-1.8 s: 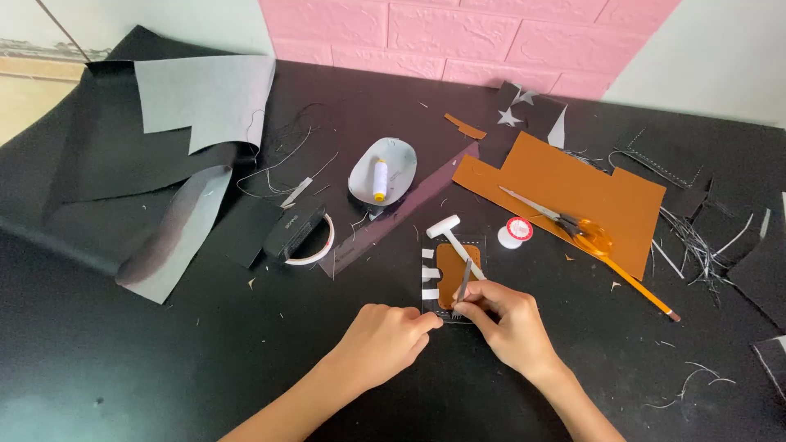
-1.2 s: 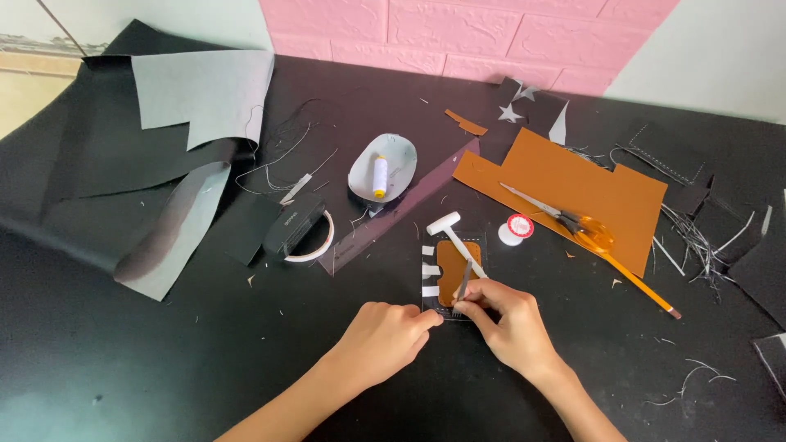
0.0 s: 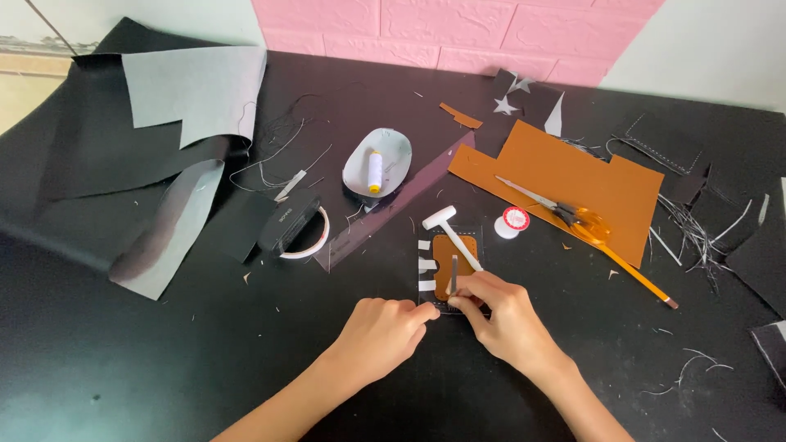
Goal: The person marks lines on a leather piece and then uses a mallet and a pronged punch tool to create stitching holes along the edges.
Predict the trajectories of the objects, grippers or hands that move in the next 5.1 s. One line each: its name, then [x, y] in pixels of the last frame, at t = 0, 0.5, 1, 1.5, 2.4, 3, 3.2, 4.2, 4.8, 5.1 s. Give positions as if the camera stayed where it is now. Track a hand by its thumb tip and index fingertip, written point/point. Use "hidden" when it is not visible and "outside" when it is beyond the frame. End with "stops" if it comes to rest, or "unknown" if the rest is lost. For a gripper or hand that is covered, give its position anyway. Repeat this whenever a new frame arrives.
white mallet: [458, 243] [458, 243] [458, 243] [488, 234] [523, 305] [536, 303] [723, 278] [536, 309] [504, 262] [494, 273]
metal pronged punch: [454, 277] [464, 286] [476, 286] [474, 287] [474, 295] [472, 292] [472, 291] [475, 293] [471, 294] [470, 297]
left hand: [415, 316]/[426, 319] [417, 315]/[431, 318] [480, 298]/[477, 287] [477, 300]/[471, 290] [477, 311]/[466, 301] [471, 306]/[465, 295] stops
right hand: [454, 299]/[458, 303] [461, 302]/[468, 310] [475, 302]/[474, 279] [525, 268]/[528, 259] [567, 346]/[557, 328] [576, 352]/[575, 352] [721, 337]/[717, 337] [595, 357]/[589, 347] [482, 296]/[483, 282] [479, 292]/[475, 279]

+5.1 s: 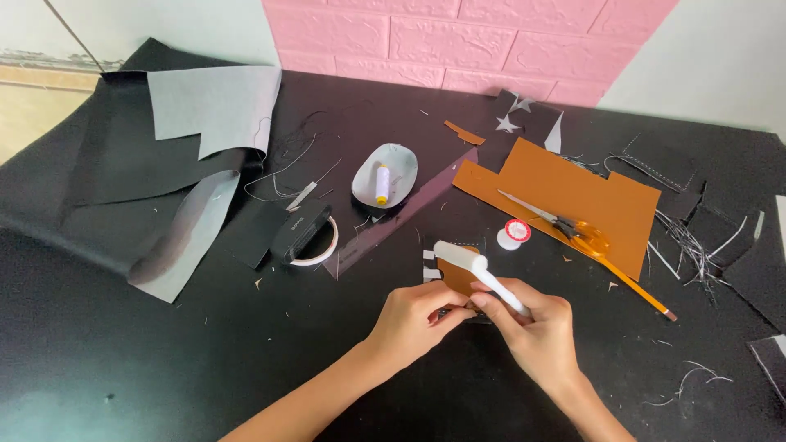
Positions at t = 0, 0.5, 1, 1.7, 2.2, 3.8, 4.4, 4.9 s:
white mallet: [494, 284] [504, 249] [495, 247] [509, 285] [639, 309] [779, 305] [569, 296] [689, 304]
right hand: [478, 301]/[475, 288] [478, 290]/[492, 299] [475, 299]/[511, 304] [527, 313]/[527, 329] [652, 343]/[635, 311] [783, 320]/[741, 290] [592, 328]/[576, 322] [688, 336]/[668, 314]

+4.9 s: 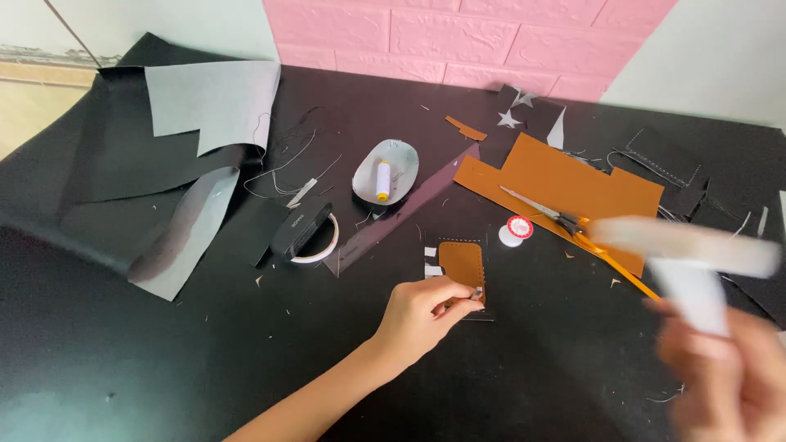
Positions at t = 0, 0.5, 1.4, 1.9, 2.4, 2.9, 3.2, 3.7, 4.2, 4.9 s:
white mallet: [698, 301] [727, 310] [472, 246] stops
metal pronged punch: [475, 293] [476, 295] [474, 294] [468, 298] [488, 282] [478, 286] [476, 287] stops
left hand: [479, 305]/[474, 300] [480, 305]/[474, 300] [476, 308]/[467, 301] [440, 327]/[446, 319] [423, 330]/[430, 330] [429, 333]/[439, 327] [425, 329]/[437, 328] stops
right hand: [695, 333]/[675, 311] [718, 351]/[680, 317] [488, 270]/[485, 247] [462, 316]/[466, 313] [476, 302]/[475, 306] [470, 309]/[471, 305] stops

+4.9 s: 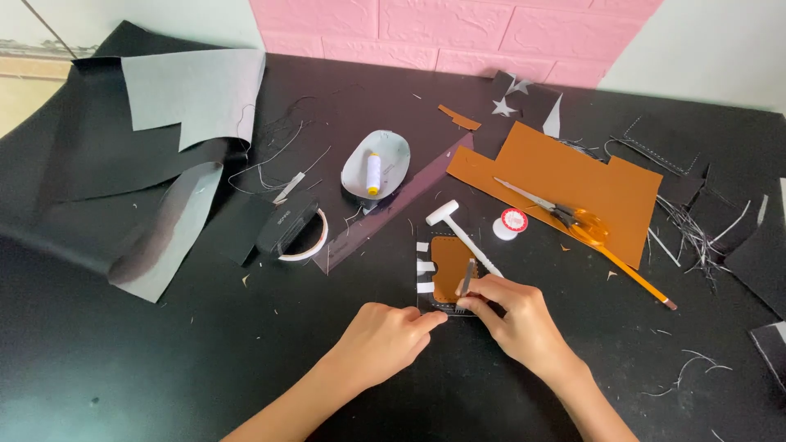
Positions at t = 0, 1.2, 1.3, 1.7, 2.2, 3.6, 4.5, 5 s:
white mallet: [464, 238] [464, 238] [464, 238] [464, 238] [473, 242] [549, 302] [545, 313] [641, 279]
metal pronged punch: [467, 281] [466, 280] [471, 282] [477, 280] [482, 289] stops
left hand: [418, 323]/[432, 321] [419, 324]/[436, 318] [418, 323]/[437, 318] [480, 297]/[483, 267] [482, 298]/[485, 291] [478, 307]/[477, 295] stops
right hand: [462, 303]/[464, 302] [462, 303]/[464, 301] [465, 305]/[471, 305] [469, 308]/[466, 298] [492, 279]/[497, 262] [587, 348]/[590, 341] [579, 356]/[588, 353] [649, 333]/[622, 334]

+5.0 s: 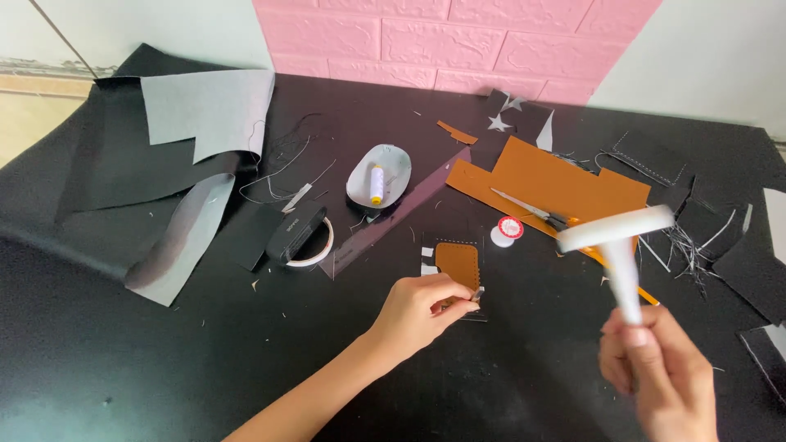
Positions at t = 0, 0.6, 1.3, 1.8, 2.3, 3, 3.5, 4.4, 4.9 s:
white mallet: [624, 280] [550, 303] [535, 310] [534, 312] [759, 335] [677, 332] [728, 332] [582, 307] [628, 311]
right hand: [633, 330]/[609, 334] [586, 347]/[579, 349] [582, 353]/[566, 334] [579, 358]/[568, 327] [722, 365]/[692, 341] [637, 353]/[615, 347] [701, 357]/[666, 339] [623, 348]/[602, 351] [652, 349]/[624, 347]

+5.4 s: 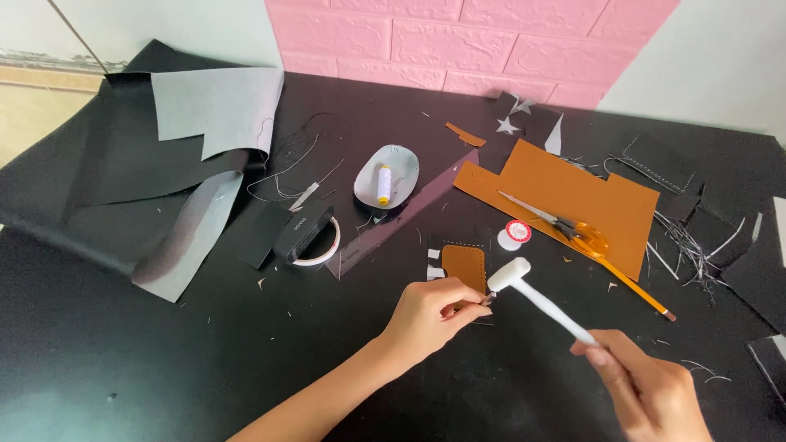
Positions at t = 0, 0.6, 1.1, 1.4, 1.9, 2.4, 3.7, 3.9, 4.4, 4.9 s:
white mallet: [550, 309] [555, 312] [553, 314] [550, 316] [551, 318] [550, 320] [673, 325] [567, 312] [631, 314] [602, 310]
right hand: [598, 354]/[576, 356] [605, 359]/[584, 355] [605, 359]/[582, 357] [601, 360]/[579, 356] [601, 360]/[576, 353] [598, 363]/[574, 350] [695, 367]/[661, 357] [605, 362]/[591, 355] [654, 357]/[629, 353] [637, 356]/[617, 352]

